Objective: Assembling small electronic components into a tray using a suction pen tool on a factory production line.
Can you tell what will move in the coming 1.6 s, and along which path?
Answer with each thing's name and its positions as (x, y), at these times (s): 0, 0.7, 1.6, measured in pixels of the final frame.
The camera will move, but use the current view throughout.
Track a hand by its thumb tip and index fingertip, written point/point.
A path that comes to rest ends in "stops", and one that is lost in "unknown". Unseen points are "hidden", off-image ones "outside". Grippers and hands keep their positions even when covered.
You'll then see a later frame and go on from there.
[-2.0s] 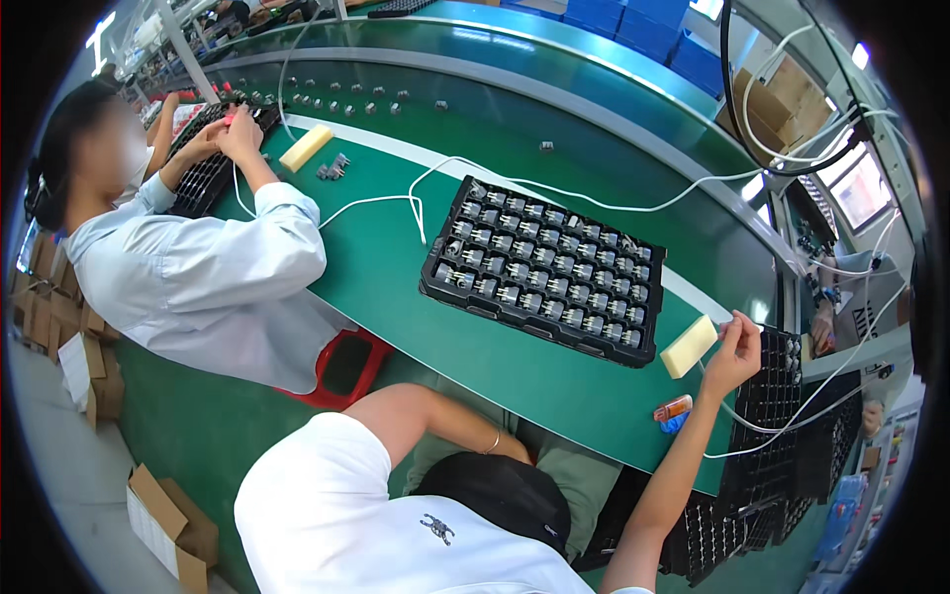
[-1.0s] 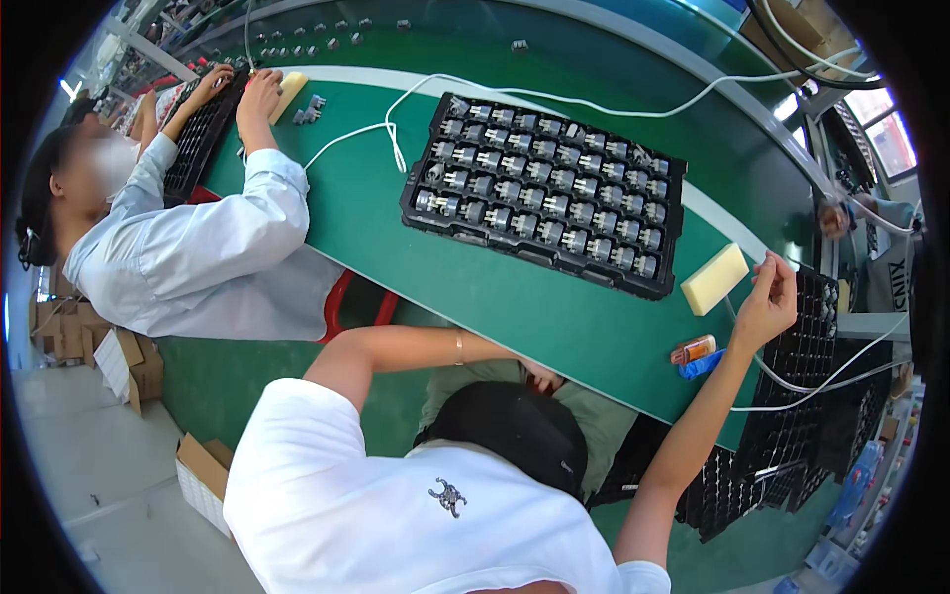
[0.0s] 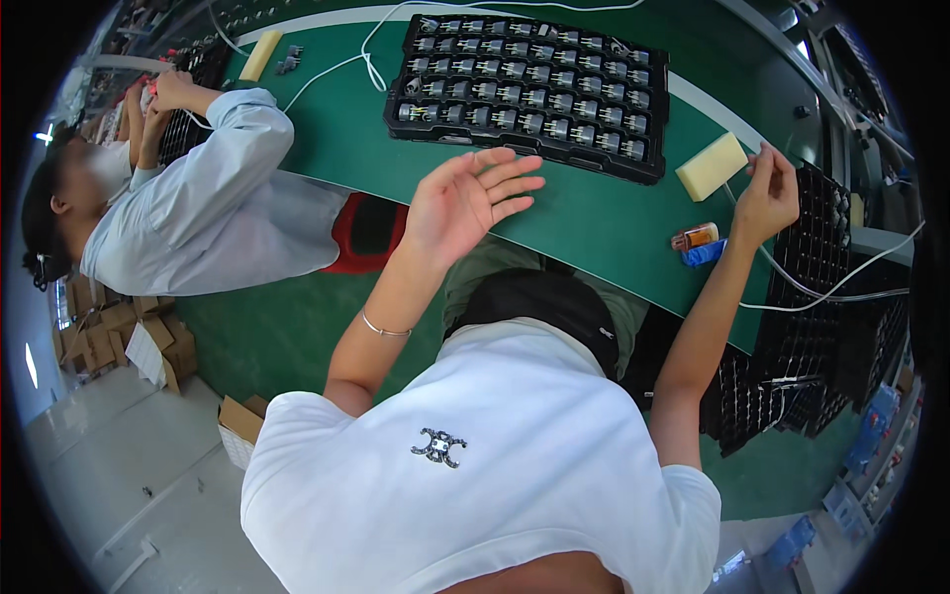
blue and orange corded tester tool: (699, 244) (694, 246) (757, 170)
left hand: (463, 154)/(508, 152) (468, 133)/(408, 90) (412, 89)/(401, 86)
right hand: (756, 152)/(757, 145) (680, 251)/(705, 216) (736, 145)/(746, 134)

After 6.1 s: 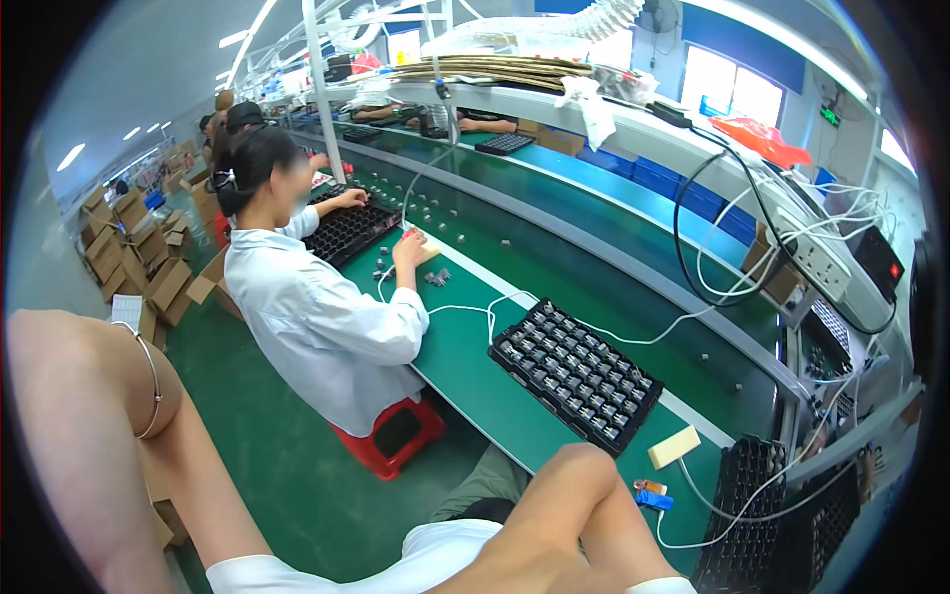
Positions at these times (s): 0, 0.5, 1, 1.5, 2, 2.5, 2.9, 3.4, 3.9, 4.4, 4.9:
blue and orange corded tester tool: (652, 495) (652, 495) (652, 495) (650, 496) (650, 497) (643, 497) (639, 500) (640, 502) (648, 496) (655, 453) (660, 449)
small grey plug component: hidden hidden hidden hidden hidden hidden hidden hidden (515, 347) (606, 408) (632, 444)

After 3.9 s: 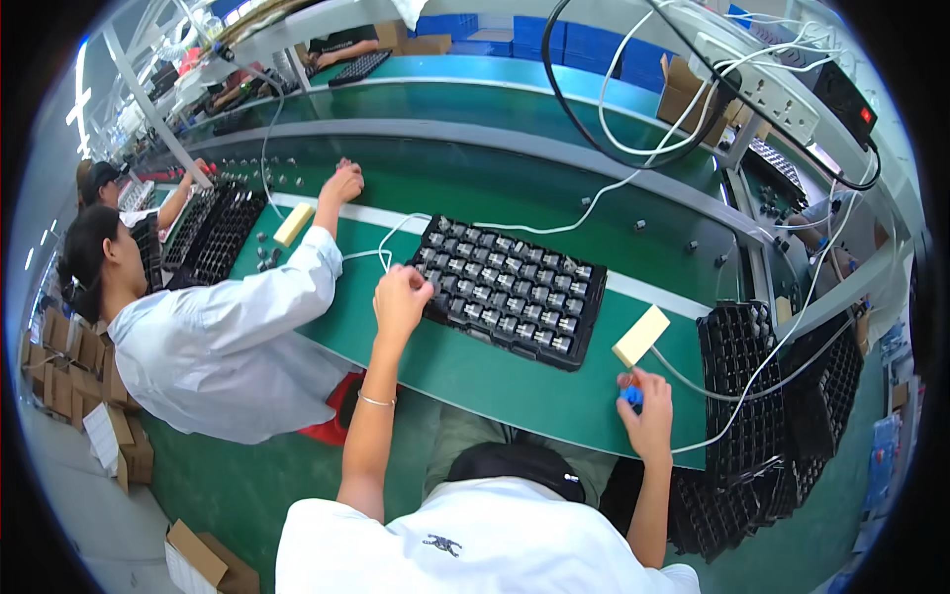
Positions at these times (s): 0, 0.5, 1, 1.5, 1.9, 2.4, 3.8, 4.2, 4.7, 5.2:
blue and orange corded tester tool: (631, 392) (622, 351) (626, 345) (622, 358) (624, 369) (685, 326) (660, 326) (660, 327) (674, 259) (660, 261)
small grey plug component: (420, 278) (546, 318) (590, 356) (602, 362) (603, 374) (665, 328) hidden hidden hidden hidden
small grey plug component: hidden (414, 284) (414, 284) (414, 284) (414, 284) (414, 284) (426, 282) (487, 316) (498, 330) (553, 327)
left hand: (428, 279)/(419, 282) (535, 304)/(554, 305) (586, 359)/(592, 342) (592, 368)/(594, 352) (598, 380)/(599, 364) (465, 313)/(453, 304) (442, 283)/(428, 285) (485, 321)/(476, 309) (500, 333)/(497, 321) (547, 334)/(546, 318)
right hand: (627, 404)/(639, 372) (644, 336)/(628, 311) (638, 331)/(621, 316) (634, 343)/(616, 338) (637, 352)/(615, 351) (676, 320)/(683, 316) (644, 329)/(662, 328) (644, 330)/(663, 331) (660, 267)/(673, 263) (651, 259)/(658, 255)

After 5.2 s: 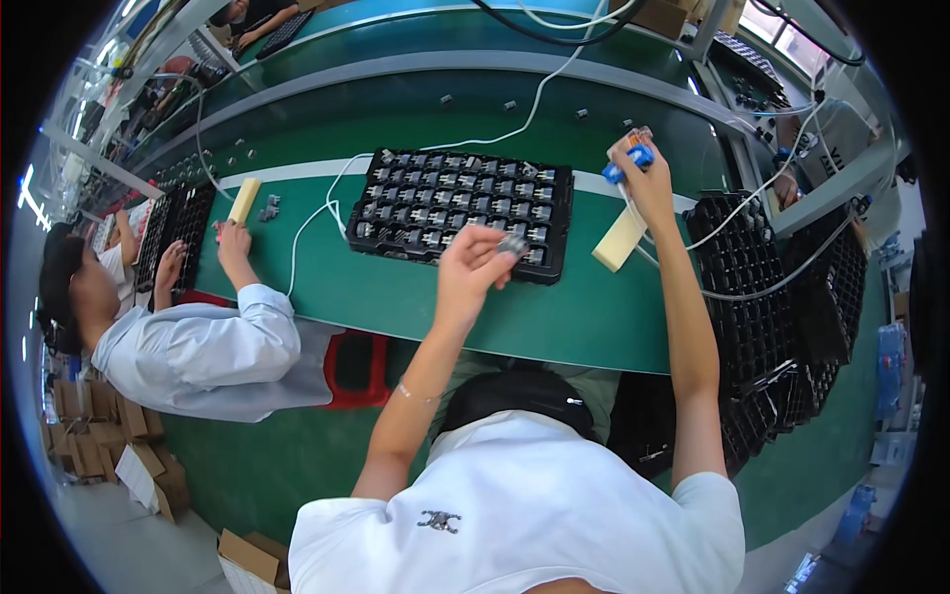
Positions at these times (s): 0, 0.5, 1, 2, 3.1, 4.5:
blue and orange corded tester tool: (629, 156) (585, 241) (655, 235) (646, 230) (641, 142) (597, 251)
small grey plug component: (514, 245) (553, 250) hidden hidden hidden (601, 152)
small grey plug component: hidden hidden hidden hidden (481, 221) (565, 254)
left hand: (510, 253)/(506, 236) (554, 261)/(546, 241) (375, 223)/(357, 225) (362, 225)/(351, 228) (470, 212)/(476, 219) (567, 255)/(554, 252)
right hand: (618, 154)/(625, 149) (576, 238)/(564, 223) (630, 233)/(642, 220) (630, 233)/(649, 230) (628, 141)/(642, 128) (590, 247)/(576, 235)

